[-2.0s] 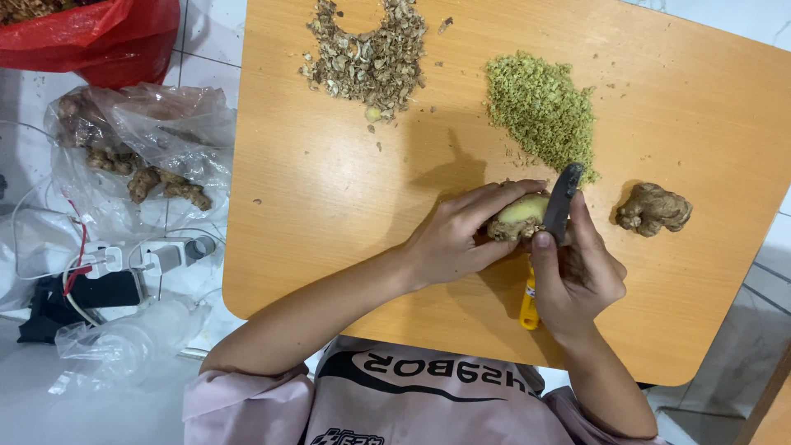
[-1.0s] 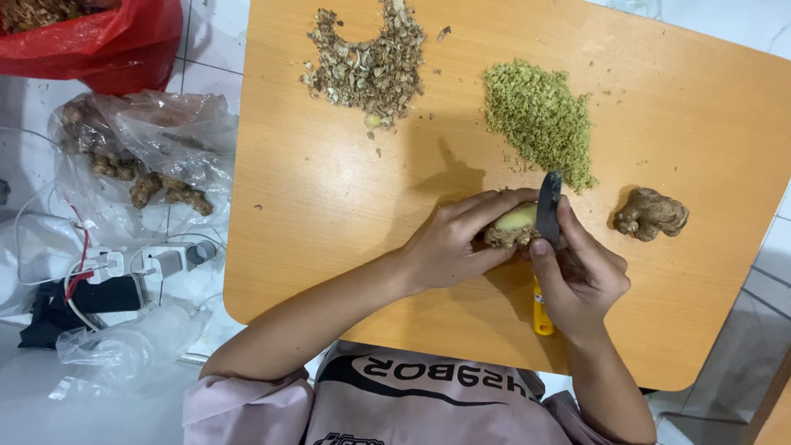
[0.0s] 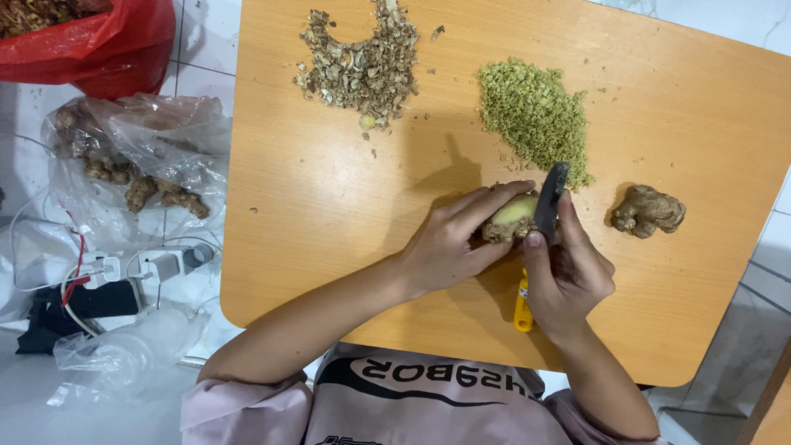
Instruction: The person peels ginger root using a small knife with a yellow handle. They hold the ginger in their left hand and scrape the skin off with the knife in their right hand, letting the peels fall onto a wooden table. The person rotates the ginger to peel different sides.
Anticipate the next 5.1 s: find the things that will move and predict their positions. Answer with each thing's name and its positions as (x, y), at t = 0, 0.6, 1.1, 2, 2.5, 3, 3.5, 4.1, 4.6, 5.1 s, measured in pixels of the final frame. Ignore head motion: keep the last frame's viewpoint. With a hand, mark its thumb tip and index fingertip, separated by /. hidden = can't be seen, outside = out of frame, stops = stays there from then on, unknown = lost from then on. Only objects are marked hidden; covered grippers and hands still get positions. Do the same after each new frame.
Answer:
small knife with yellow handle: (538, 247) (544, 252) (547, 252) (548, 259) (549, 266) (595, 254) (484, 153) (571, 171) (566, 256) (561, 249)
partly peeled ginger root: (512, 219) (513, 224) (514, 227) (517, 233) (515, 235) (515, 231) (540, 254) (508, 212) stops
left hand: (516, 238)/(526, 186) (515, 241)/(529, 195) (516, 243)/(533, 197) (520, 248)/(535, 207) (521, 249)/(540, 209) (532, 253)/(543, 200) (530, 276)/(562, 235) (523, 239)/(531, 179) (527, 251)/(537, 188) (532, 245)/(540, 181)
right hand: (537, 231)/(565, 198) (537, 238)/(560, 205) (539, 241)/(558, 207) (542, 240)/(562, 206) (544, 251)/(559, 212) (602, 231)/(607, 177) (426, 141)/(411, 62) (541, 126)/(540, 31) (552, 233)/(575, 189) (550, 229)/(563, 193)

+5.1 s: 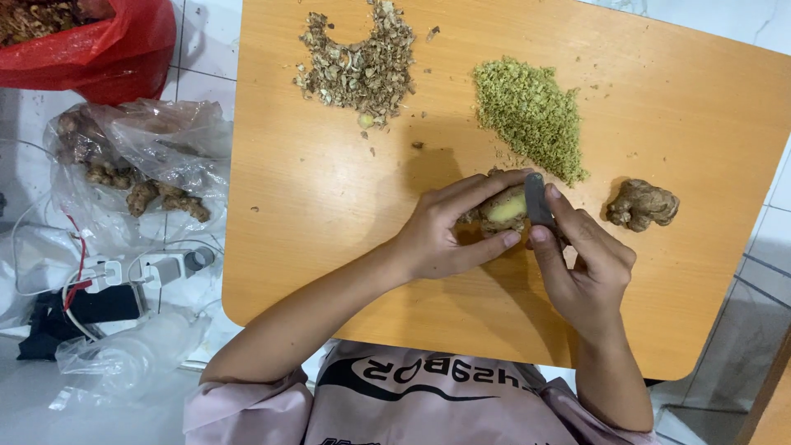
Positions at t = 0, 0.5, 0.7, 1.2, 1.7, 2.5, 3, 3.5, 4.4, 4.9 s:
small knife with yellow handle: (550, 242) (553, 242) (552, 242) (553, 246) (554, 254) (550, 241) (567, 235) (556, 239) (560, 239) (555, 253)
partly peeled ginger root: (501, 209) (502, 214) (500, 217) (494, 228) (491, 233) (495, 227) (506, 205) (506, 221) (511, 205) (509, 215)
left hand: (521, 238)/(526, 176) (512, 241)/(523, 187) (511, 243)/(522, 187) (510, 250)/(522, 209) (507, 256)/(525, 212) (508, 247)/(515, 204) (514, 240)/(519, 180) (500, 209)/(535, 211) (510, 216)/(517, 141) (507, 227)/(526, 194)
right hand: (539, 224)/(550, 187) (535, 224)/(541, 190) (531, 230)/(536, 197) (529, 240)/(529, 208) (530, 247)/(523, 216) (528, 229)/(532, 210) (576, 215)/(591, 173) (561, 221)/(571, 185) (565, 214)/(578, 177) (560, 223)/(576, 179)

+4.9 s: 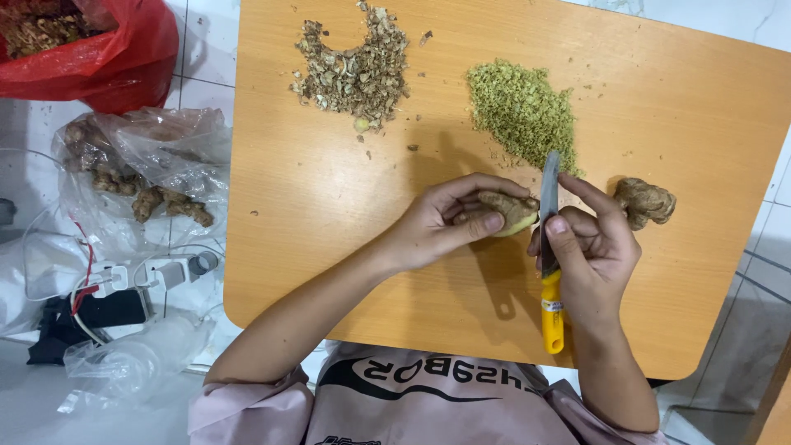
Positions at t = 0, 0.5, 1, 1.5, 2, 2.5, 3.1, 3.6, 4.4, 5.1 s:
small knife with yellow handle: (549, 252) (550, 256) (546, 264) stops
partly peeled ginger root: (502, 214) (501, 225) (498, 235) (500, 239) (500, 243) stops
left hand: (500, 226)/(519, 193) (500, 254)/(521, 205) (505, 262)/(515, 225) (507, 263)/(512, 234) (505, 261)/(510, 235) (509, 263)/(514, 240) stops
right hand: (554, 222)/(569, 179) (552, 225)/(564, 186) (554, 234)/(558, 198) (548, 238)/(555, 201) (545, 237)/(552, 205) (543, 237)/(548, 208) (538, 239)/(546, 208) (533, 249)/(545, 213) stops

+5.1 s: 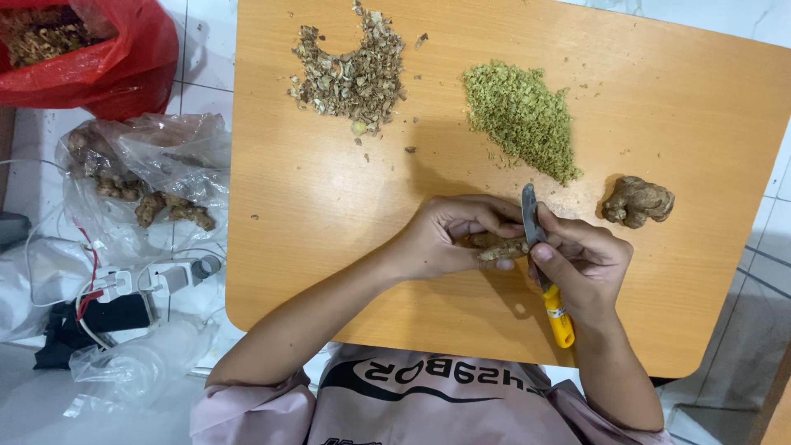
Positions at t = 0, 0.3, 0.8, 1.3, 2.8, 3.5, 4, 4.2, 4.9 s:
small knife with yellow handle: (543, 266) (575, 272) (510, 150) (434, 113) (553, 258) stops
partly peeled ginger root: (498, 247) (503, 244) (516, 297) (500, 302) (507, 228) stops
left hand: (510, 268)/(517, 238) (506, 267)/(517, 229) (513, 298)/(543, 293) (502, 304)/(532, 307) (512, 256)/(527, 210) (510, 257)/(522, 217) stops
right hand: (536, 248)/(546, 214) (573, 244)/(586, 207) (471, 108)/(474, 44) (372, 86)/(375, 22) (548, 235)/(554, 199) (546, 234)/(552, 200) (542, 230)/(548, 198) (540, 230)/(547, 197) (539, 232)/(548, 203)

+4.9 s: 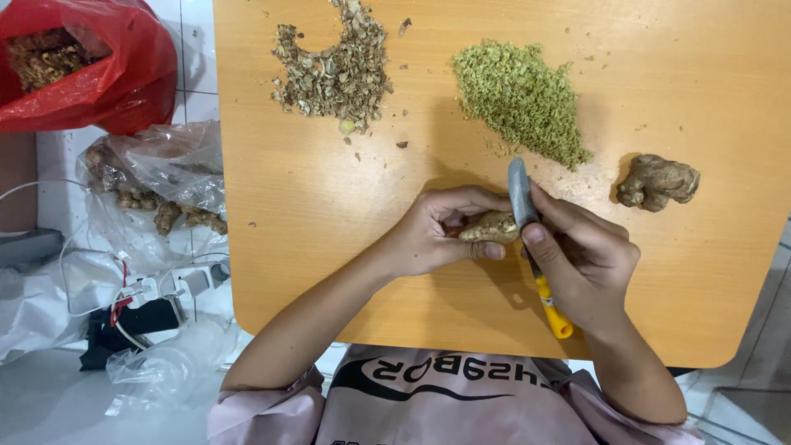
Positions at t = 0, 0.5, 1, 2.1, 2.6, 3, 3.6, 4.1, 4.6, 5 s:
right hand: (525, 225)/(533, 193) (533, 219)/(542, 187) (533, 227)/(542, 191) (533, 224)/(541, 189) (533, 221)/(541, 188) (538, 219)/(546, 184) (525, 226)/(545, 174) (528, 224)/(548, 177) stops

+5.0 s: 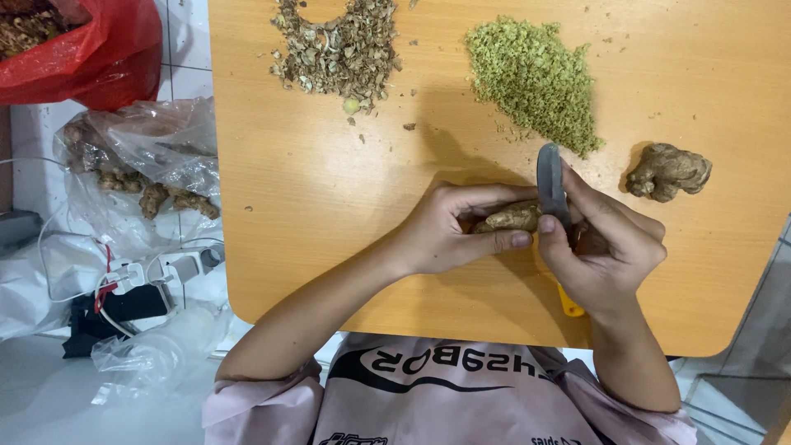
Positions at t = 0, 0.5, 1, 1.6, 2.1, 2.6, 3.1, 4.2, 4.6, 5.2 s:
small knife with yellow handle: (557, 230) (556, 231) (576, 229) (623, 189) (475, 69) (605, 232) (575, 245) (561, 241) stops
partly peeled ginger root: (512, 219) (510, 218) (509, 201) (526, 252) (494, 284) (507, 210) (511, 191) (506, 200) stops
left hand: (524, 243)/(535, 198) (520, 242)/(531, 198) (516, 229)/(534, 175) (530, 283)/(560, 253) (511, 276)/(539, 289) (503, 205)/(543, 166) (527, 218)/(532, 166) (510, 217)/(524, 159) (514, 226)/(525, 164) (513, 230)/(527, 170)
right hand: (548, 214)/(570, 169) (547, 215)/(567, 167) (570, 212)/(601, 161) (611, 127)/(614, 135) outside/(417, 30) (598, 177)/(571, 139) (576, 197)/(567, 148) (566, 217)/(568, 169) (565, 216)/(571, 173) (558, 225)/(569, 184)

